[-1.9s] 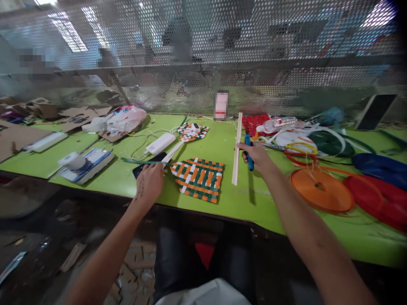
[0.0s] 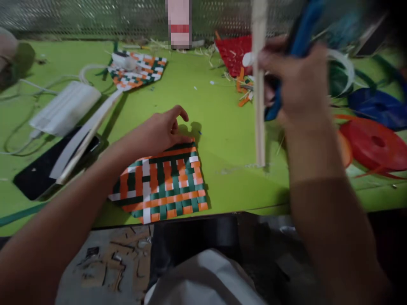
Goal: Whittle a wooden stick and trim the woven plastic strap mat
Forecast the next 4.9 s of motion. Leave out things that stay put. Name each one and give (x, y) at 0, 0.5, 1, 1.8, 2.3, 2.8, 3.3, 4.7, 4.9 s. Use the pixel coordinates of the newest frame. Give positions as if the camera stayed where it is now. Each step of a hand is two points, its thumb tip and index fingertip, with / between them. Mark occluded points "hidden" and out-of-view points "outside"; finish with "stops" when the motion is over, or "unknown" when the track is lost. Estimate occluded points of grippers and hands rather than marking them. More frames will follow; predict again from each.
pale wooden stick: (259, 80) (191, 99) (193, 117) (191, 99) (197, 94) (196, 96) (194, 100) (198, 88) (199, 90)
blue utility knife: (298, 47) (216, 107) (212, 110) (214, 101) (211, 105) (211, 105) (214, 100) stops
left hand: (191, 134)/(185, 120) (199, 119)/(197, 124) (210, 126)/(206, 122) (193, 115)/(196, 120) (191, 113)/(197, 123) (192, 114)/(194, 124) (195, 113)/(195, 122) (193, 115)/(196, 127) (193, 115)/(196, 126)
right hand: (241, 68)/(248, 58) (189, 108)/(195, 103) (189, 105)/(195, 102) (212, 107)/(214, 105) (213, 109)/(214, 111) (220, 108)/(219, 111) (222, 103)/(222, 104) (220, 106)/(221, 108) (221, 107)/(222, 108)

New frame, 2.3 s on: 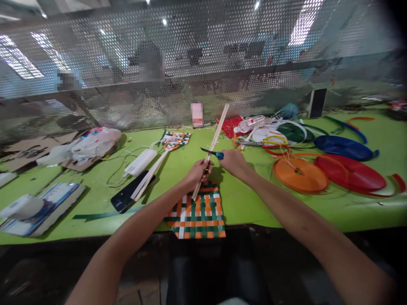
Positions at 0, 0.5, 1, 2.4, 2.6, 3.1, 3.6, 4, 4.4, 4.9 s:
blue utility knife: (219, 155) (219, 155) (221, 152) (221, 153) (222, 152) (221, 152) (223, 151) (225, 148) (231, 146) (228, 150)
right hand: (221, 157)/(222, 158) (225, 157)/(225, 158) (226, 154)/(226, 154) (225, 155)/(226, 156) (226, 156)/(227, 156) (226, 154)/(228, 155) (227, 153)/(229, 153) (230, 151)/(231, 150) (234, 149)/(236, 148) (230, 152)/(232, 153)

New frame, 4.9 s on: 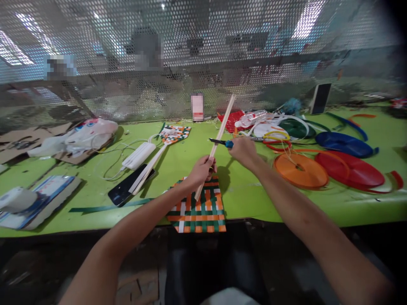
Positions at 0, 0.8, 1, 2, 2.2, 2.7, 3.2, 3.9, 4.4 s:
pale wooden stick: (215, 147) (214, 146) (215, 147) (221, 146) (220, 143) (218, 144) (223, 137) (217, 139) (213, 150)
blue utility knife: (228, 144) (225, 147) (225, 147) (234, 140) (234, 136) (234, 137) (251, 132) (230, 144) (228, 143)
right hand: (231, 146)/(232, 147) (228, 148)/(228, 149) (230, 148)/(229, 148) (240, 130)/(237, 133) (238, 130)/(236, 132) (238, 131)/(236, 133) (253, 128)/(251, 129) (228, 147)/(229, 147) (232, 144)/(232, 144)

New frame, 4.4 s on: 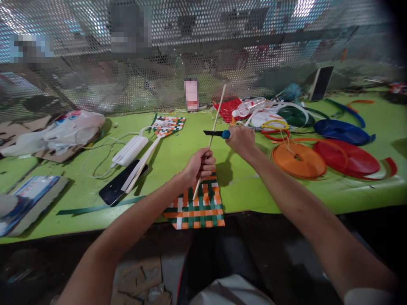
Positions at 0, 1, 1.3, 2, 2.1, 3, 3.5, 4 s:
pale wooden stick: (210, 142) (213, 139) (211, 141) (216, 143) (216, 143) (226, 123) (210, 156) (208, 158)
blue utility knife: (225, 134) (231, 133) (217, 135) (231, 131) (232, 131) (237, 131) (229, 135) (231, 133)
left hand: (213, 147)/(207, 156) (216, 148)/(209, 159) (214, 147)/(208, 158) (217, 150)/(212, 159) (217, 150)/(212, 159) (221, 152)/(217, 161) unknown
right hand: (230, 135)/(230, 135) (234, 135)/(232, 133) (222, 139)/(222, 139) (235, 129)/(232, 128) (235, 128)/(232, 128) (235, 131)/(233, 130) (232, 136)/(231, 136) (232, 134)/(232, 135)

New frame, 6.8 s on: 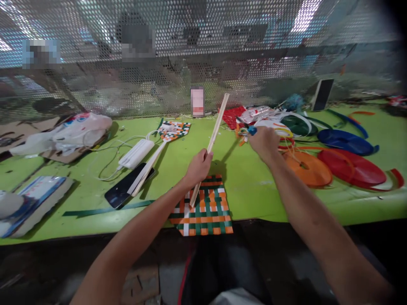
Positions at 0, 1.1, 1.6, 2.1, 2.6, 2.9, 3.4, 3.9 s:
blue utility knife: (252, 130) (231, 147) (228, 146) (227, 146) (229, 141) (236, 137) (226, 144) (232, 141)
left hand: (213, 153)/(208, 161) (211, 149)/(212, 157) (211, 156)/(211, 159) (214, 157)/(213, 159) (217, 156)/(215, 158) (219, 158)/(217, 160) (213, 157)/(211, 159) (214, 158)/(213, 162)
right hand: (251, 135)/(256, 134) (232, 149)/(232, 149) (230, 149)/(232, 150) (229, 149)/(231, 150) (232, 145)/(235, 145) (239, 140)/(241, 139) (229, 149)/(232, 148) (234, 144)/(236, 146)

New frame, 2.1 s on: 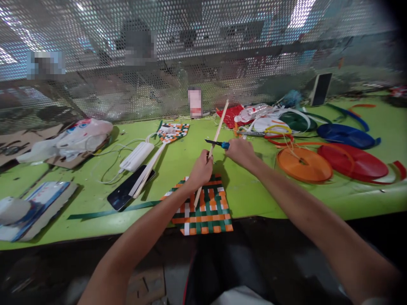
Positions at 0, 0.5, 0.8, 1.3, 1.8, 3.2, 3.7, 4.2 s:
pale wooden stick: (212, 152) (212, 153) (214, 153) (209, 152) (211, 154) (213, 153) (224, 156) (214, 155)
blue utility knife: (225, 145) (228, 141) (234, 136) (225, 143) (230, 140) (231, 135) (263, 130) (230, 139)
left hand: (212, 157)/(211, 159) (216, 155)/(213, 157) (217, 157)/(215, 159) (211, 156)/(210, 159) (212, 157)/(212, 161) (218, 155)/(215, 158) (222, 164)/(221, 168) (216, 160)/(214, 163)
right hand: (228, 148)/(230, 149) (231, 144)/(233, 143) (237, 139)/(239, 138) (228, 148)/(230, 147) (232, 143)/(234, 144) (236, 138)/(237, 137) (264, 132)/(268, 132) (235, 142)/(236, 141)

